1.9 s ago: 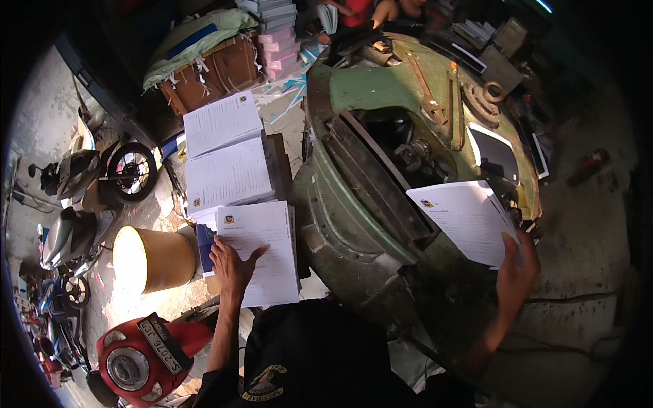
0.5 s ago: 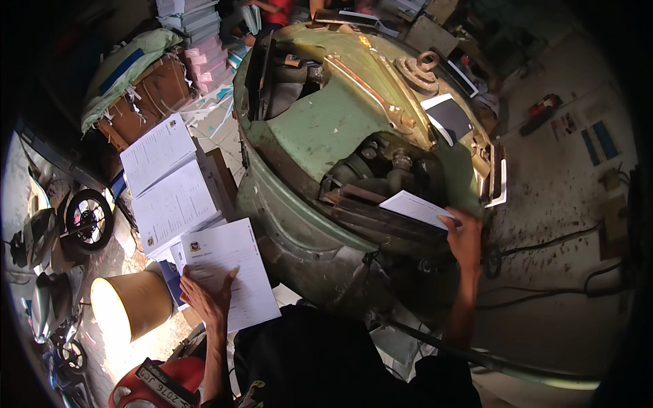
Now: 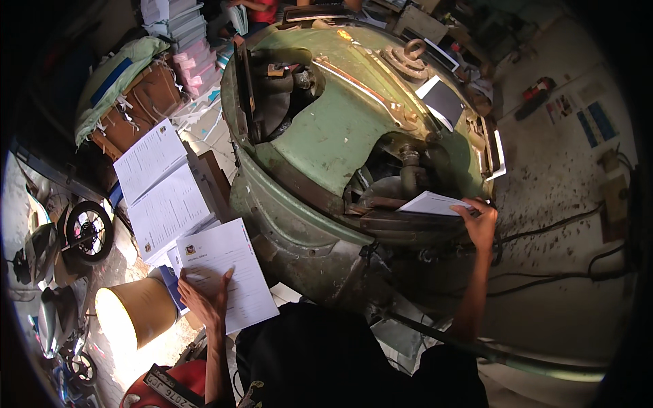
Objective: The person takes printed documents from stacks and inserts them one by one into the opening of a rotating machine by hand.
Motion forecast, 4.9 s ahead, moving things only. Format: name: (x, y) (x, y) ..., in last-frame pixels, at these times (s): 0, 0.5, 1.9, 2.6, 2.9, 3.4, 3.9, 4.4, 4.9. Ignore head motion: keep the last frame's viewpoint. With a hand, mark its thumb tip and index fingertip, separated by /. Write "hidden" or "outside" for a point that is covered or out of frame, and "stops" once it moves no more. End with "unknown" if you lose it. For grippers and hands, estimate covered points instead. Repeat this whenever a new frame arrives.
white printed document: (434, 205) (422, 216) hidden (498, 187) stops
white printed document: (227, 274) (225, 275) (439, 186) (400, 176) (388, 177) (396, 191) (423, 205) (419, 210) (429, 216)
white printed document: hidden hidden (226, 277) (226, 277) (226, 277) (226, 277) (226, 277) (227, 275) (241, 271)
left hand: (228, 275)/(183, 270) (207, 271)/(180, 268) (233, 273)/(180, 263) (230, 275)/(177, 260) (226, 272)/(177, 259) (225, 272)/(176, 259) (224, 273)/(177, 260) (221, 271)/(176, 259) (209, 264)/(206, 254)
right hand: (455, 208)/(464, 200) (444, 214)/(447, 205) (484, 195)/(486, 191) (437, 180)/(442, 172) (422, 183)/(425, 177) (425, 197)/(431, 193) (441, 207)/(454, 204) (440, 211)/(448, 207) (443, 213)/(448, 205)

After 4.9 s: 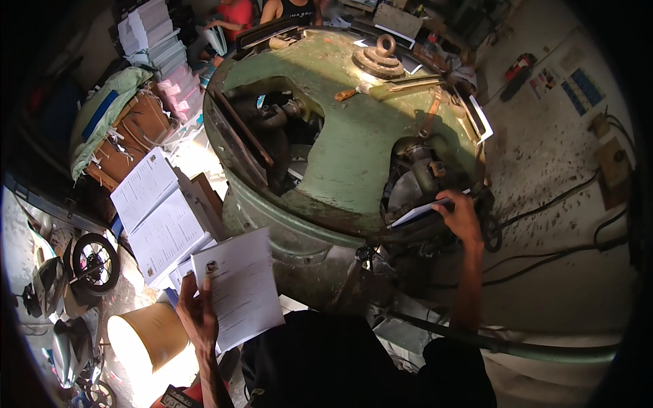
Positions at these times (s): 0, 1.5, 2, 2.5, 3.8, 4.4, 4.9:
white printed document: (420, 211) hidden (467, 165) (467, 165) (467, 165) (467, 165) hidden
white printed document: (239, 286) (387, 172) (364, 175) (384, 188) (407, 211) (470, 136) (470, 136)
white printed document: hidden (228, 293) (228, 293) (228, 293) (230, 292) (318, 240) (406, 181)
left hand: (206, 281)/(203, 272) (216, 284)/(169, 277) (211, 281)/(178, 275) (209, 280)/(181, 276) (191, 274)/(191, 274) (250, 258)/(252, 244) (234, 280)/(179, 272)
right hand: (435, 206)/(439, 197) (426, 174)/(434, 161) (398, 175)/(402, 168) (411, 190)/(417, 186) (428, 208)/(434, 199) (386, 254)/(378, 216) (446, 187)/(449, 177)

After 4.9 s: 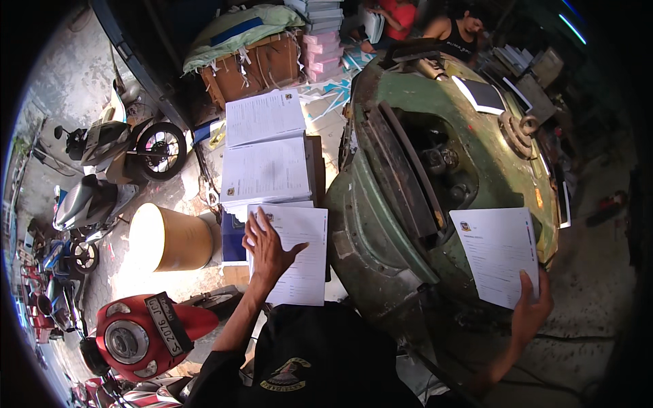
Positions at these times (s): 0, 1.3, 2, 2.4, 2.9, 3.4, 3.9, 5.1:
white printed document: (498, 252) (488, 242) (492, 263) (499, 271) (484, 277) (563, 274) stops
white printed document: (290, 254) (290, 254) (290, 254) (290, 254) (292, 252) (378, 266) (469, 262) (482, 230)
left hand: (306, 246)/(261, 210) (290, 238)/(255, 215) (288, 237)/(255, 216) (288, 238)/(255, 216) (279, 232)/(250, 214) (344, 256)/(346, 249) (378, 263)/(379, 233) (286, 247)/(259, 222)
right hand: (526, 274)/(530, 268) (500, 255)/(505, 254) (500, 277)/(506, 273) (507, 283)/(515, 281) (499, 288)/(503, 283) (490, 280)/(499, 270) (502, 284)/(503, 278) (508, 247)/(516, 238)

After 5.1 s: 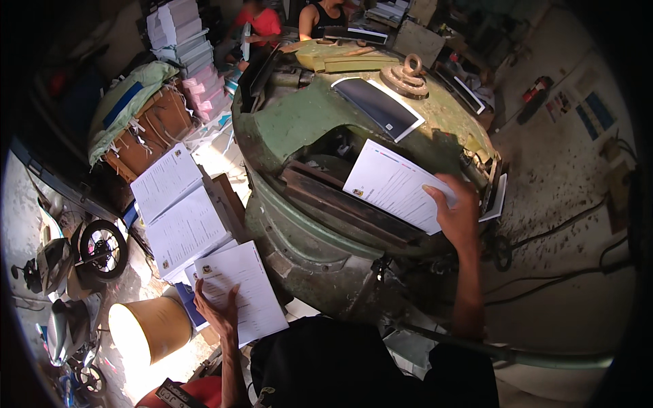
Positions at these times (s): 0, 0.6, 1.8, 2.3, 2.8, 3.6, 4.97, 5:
white printed document: (398, 187) (402, 201) (427, 224) (498, 167) stops
white printed document: (241, 292) (241, 292) (255, 289) (331, 266) (394, 208) (413, 187) (424, 208) (426, 208)
left hand: (236, 290)/(201, 280) (232, 287)/(206, 281) (213, 283)/(198, 279) (267, 287)/(265, 276) (292, 257)/(268, 231) (229, 284)/(196, 275) (225, 281)/(197, 276) (225, 281)/(197, 275)
right hand: (433, 188)/(438, 177) (429, 206)/(435, 203) (453, 221)/(457, 215) (449, 223)/(456, 206) (439, 216)/(442, 207) (447, 195)/(452, 187) (439, 212)/(447, 209) (441, 212)/(449, 209)

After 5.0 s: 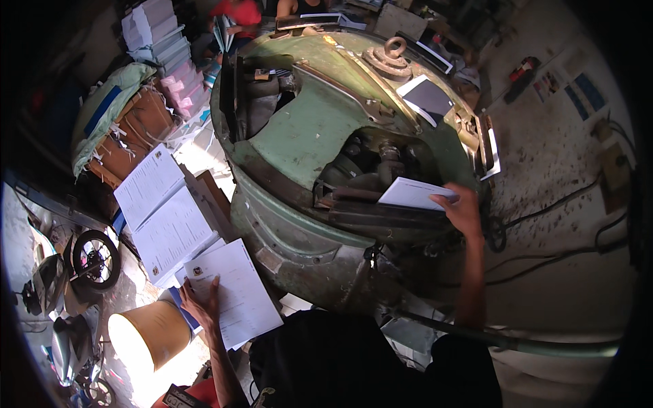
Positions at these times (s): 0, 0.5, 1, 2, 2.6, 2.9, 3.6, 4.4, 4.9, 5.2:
white printed document: (416, 194) (424, 200) (418, 212) (484, 138) stops
white printed document: (234, 292) (234, 292) (240, 291) (358, 241) (417, 180) (401, 173) (386, 193) (420, 201) (412, 215) (416, 214)
white printed document: hidden hidden hidden (228, 292) (228, 292) (228, 292) (228, 292) (228, 292) (226, 293) (244, 286)
left hand: (216, 281)/(188, 278) (216, 280)/(188, 278) (205, 279)/(203, 281) (301, 259)/(289, 251) (220, 284)/(177, 285) (219, 282)/(179, 284) (212, 281)/(177, 283) (211, 280)/(175, 284) (198, 284)/(175, 284) (220, 286)/(215, 280)
right hand: (433, 197)/(440, 193) (444, 200)/(451, 196) (440, 206)/(442, 197) (403, 240)/(398, 230) (461, 181)/(463, 175) (437, 174)/(441, 164) (412, 196)/(415, 187) (442, 201)/(449, 193) (440, 210)/(441, 203) (441, 206)/(443, 197)

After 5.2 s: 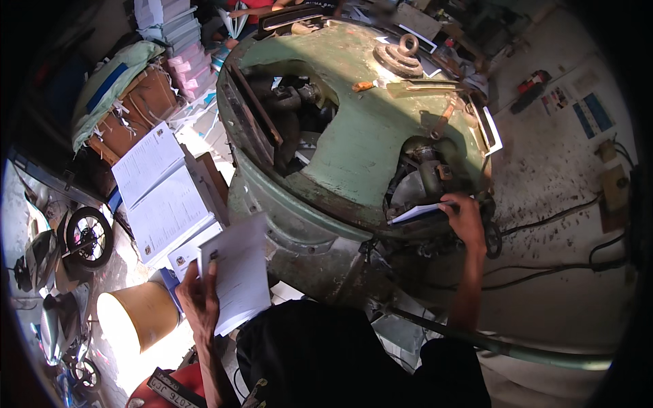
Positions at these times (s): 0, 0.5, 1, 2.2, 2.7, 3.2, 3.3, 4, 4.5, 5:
white printed document: (416, 212) (501, 159) stops
white printed document: (237, 271) (353, 232) (413, 184) (391, 173) (402, 189) (424, 198) (425, 200) (419, 212) (469, 210) hidden
white printed document: (190, 255) (190, 255) (190, 255) (190, 255) (190, 255) (190, 255) (190, 255) (226, 273) (330, 224) (414, 177)
left hand: (213, 269)/(208, 263) (298, 256)/(301, 237) (211, 263)/(171, 263) (203, 270)/(173, 273) (201, 268)/(172, 271) (200, 270)/(172, 272) (200, 269)/(172, 271) (191, 271)/(182, 268) (268, 255)/(248, 255) (218, 264)/(175, 255)
right hand: (441, 206)/(444, 197) (393, 248)/(387, 227) (458, 192)/(462, 180) (425, 174)/(429, 170) (428, 191)/(432, 187) (445, 200)/(450, 193) (448, 201)/(453, 194) (443, 206)/(445, 199) (383, 253)/(374, 214) (457, 188)/(462, 181)

